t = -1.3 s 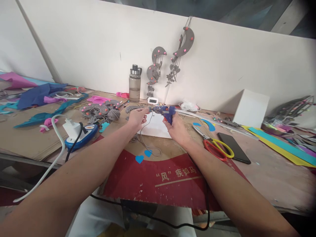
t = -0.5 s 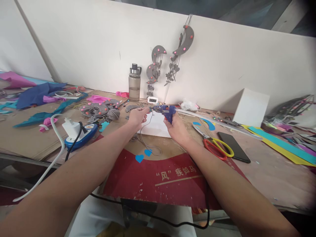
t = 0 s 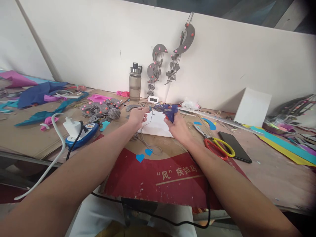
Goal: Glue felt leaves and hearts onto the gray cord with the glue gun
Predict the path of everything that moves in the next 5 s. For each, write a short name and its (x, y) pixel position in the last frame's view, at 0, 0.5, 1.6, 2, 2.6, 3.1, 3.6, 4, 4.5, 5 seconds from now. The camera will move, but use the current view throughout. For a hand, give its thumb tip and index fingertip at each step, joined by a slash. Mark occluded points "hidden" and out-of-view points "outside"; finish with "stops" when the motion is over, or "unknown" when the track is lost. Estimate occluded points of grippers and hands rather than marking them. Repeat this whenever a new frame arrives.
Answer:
blue glue gun: (169, 110) (171, 118) hidden hidden hidden hidden hidden hidden hidden (170, 121)
small yarn-wrapped blue felt heart: (151, 109) (155, 109) (165, 116) (165, 116) (166, 118) (163, 118) (163, 116) (164, 116) (153, 104) (152, 108)
gray cord: (142, 133) (143, 133) (149, 146) (148, 147) (147, 145) (147, 146) (149, 145) (148, 145) (151, 126) (150, 132)
left hand: (151, 108)/(148, 110) (156, 109)/(154, 111) (165, 117)/(164, 117) (165, 118)/(163, 119) (165, 119)/(165, 122) (162, 120)/(162, 121) (163, 116)/(161, 116) (165, 114)/(162, 115) (153, 104)/(149, 106) (154, 109)/(150, 109)
right hand: (167, 119)/(168, 112) (171, 123)/(175, 126) (169, 115)/(169, 116) (169, 115)/(168, 116) (169, 117)/(168, 119) (167, 119)/(164, 120) (167, 117)/(167, 118) (167, 116)/(168, 119) (159, 122)/(158, 126) (172, 128)/(176, 128)

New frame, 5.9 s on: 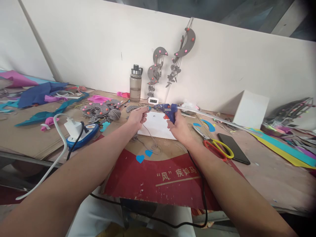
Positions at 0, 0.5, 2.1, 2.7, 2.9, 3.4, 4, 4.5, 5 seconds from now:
small yarn-wrapped blue felt heart: (149, 109) (151, 109) (161, 114) (163, 116) (163, 117) (165, 118) (165, 119) (166, 119) (163, 118)
gray cord: (150, 134) (150, 134) (154, 137) (158, 137) (158, 137) (158, 137) stops
left hand: (151, 109)/(146, 110) (153, 110)/(149, 111) (160, 114)/(160, 115) (162, 116)/(160, 117) (163, 117)/(160, 117) (166, 117)/(162, 118) (165, 119)/(164, 120) (165, 120)/(165, 120) (161, 119)/(162, 120)
right hand: (169, 121)/(169, 110) (169, 121)/(168, 112) (164, 115)/(168, 117) (165, 117)/(169, 120) (166, 117)/(169, 118) (167, 117)/(167, 120) (168, 119)/(167, 121) (168, 119)/(168, 122) (166, 119)/(164, 118)

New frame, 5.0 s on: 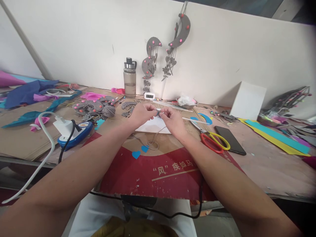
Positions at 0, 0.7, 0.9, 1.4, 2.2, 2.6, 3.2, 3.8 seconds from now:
blue glue gun: hidden hidden hidden hidden (167, 117) (169, 115) (167, 99) (162, 104)
small yarn-wrapped blue felt heart: (159, 113) (159, 115) (159, 114) (150, 106) (136, 93) (144, 100) (144, 101) (146, 101)
gray cord: (156, 134) (158, 134) (158, 134) (148, 111) (134, 125) (135, 131) (137, 134) (138, 134)
right hand: (161, 114)/(160, 113) (162, 117)/(162, 118) (161, 116)/(160, 116) (154, 117)/(152, 120) (169, 118)/(175, 121) (169, 118)/(174, 119) (164, 111)/(164, 105) (162, 114)/(161, 104)

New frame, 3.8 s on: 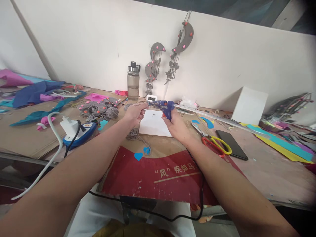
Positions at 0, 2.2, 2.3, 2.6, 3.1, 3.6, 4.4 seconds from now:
small yarn-wrapped blue felt heart: (149, 104) (158, 108) (161, 110) (162, 110) (162, 110) (162, 111) (164, 113)
gray cord: (140, 136) (144, 140) (145, 141) (161, 132) (164, 135) stops
left hand: (150, 105)/(146, 107) (157, 110)/(156, 111) (159, 112)/(159, 113) (161, 112)/(160, 112) (161, 111)/(160, 112) (162, 112)/(159, 113) (164, 115)/(162, 115)
right hand: (165, 117)/(164, 107) (163, 115)/(168, 113) (160, 115)/(167, 113) (163, 114)/(168, 113) (163, 112)/(163, 116) (164, 112)/(166, 117) (167, 114)/(166, 116)

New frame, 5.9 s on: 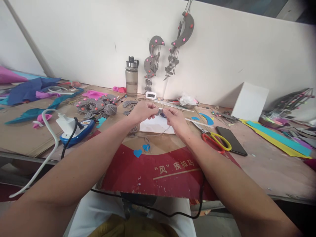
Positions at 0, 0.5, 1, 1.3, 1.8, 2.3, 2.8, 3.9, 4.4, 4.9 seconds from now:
blue glue gun: hidden hidden hidden hidden hidden hidden hidden (169, 117) (174, 109) (172, 99)
small yarn-wrapped blue felt heart: (160, 111) (161, 115) (160, 117) (159, 110) (138, 98) (125, 91) (124, 92) (145, 101) (152, 112) (147, 101)
gray cord: (162, 132) (163, 131) (160, 132) (162, 133) (160, 130) (158, 128) (152, 126) (138, 126) (137, 137) (137, 129)
left hand: (157, 112)/(158, 114) (159, 114)/(161, 114) (158, 118)/(159, 120) (155, 112)/(155, 113) (137, 98)/(136, 99) (125, 93)/(123, 92) (123, 91)/(120, 92) (146, 100)/(144, 102) (154, 111)/(152, 114) (148, 100)/(147, 103)
right hand: (163, 109)/(162, 114) (164, 115)/(163, 117) (163, 117)/(161, 117) (162, 114)/(161, 114) (161, 112)/(159, 116) (167, 106)/(162, 109) (175, 104)/(164, 91) (171, 120)/(177, 121) (175, 118)/(175, 117) (166, 108)/(166, 107)

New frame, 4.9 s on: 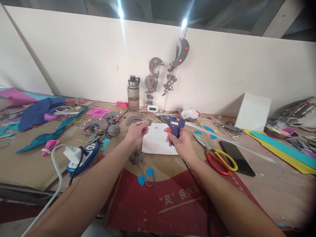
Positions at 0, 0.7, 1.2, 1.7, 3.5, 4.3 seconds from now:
blue glue gun: (174, 122) (168, 127) (167, 127) (167, 128) (175, 131) (182, 136)
small yarn-wrapped blue felt heart: (150, 122) (151, 124) (150, 123) (151, 123) (152, 122) (160, 129)
gray cord: (140, 151) (142, 154) (140, 155) (141, 155) (140, 157) (155, 151)
left hand: (150, 122)/(149, 124) (153, 123)/(151, 124) (152, 122)/(150, 124) (152, 122)/(151, 124) (153, 124)/(151, 124) (160, 130)/(159, 130)
right hand: (168, 132)/(168, 129) (166, 135)/(167, 131) (166, 136)/(167, 131) (166, 136)/(167, 131) (175, 135)/(180, 140) (161, 133)/(165, 133)

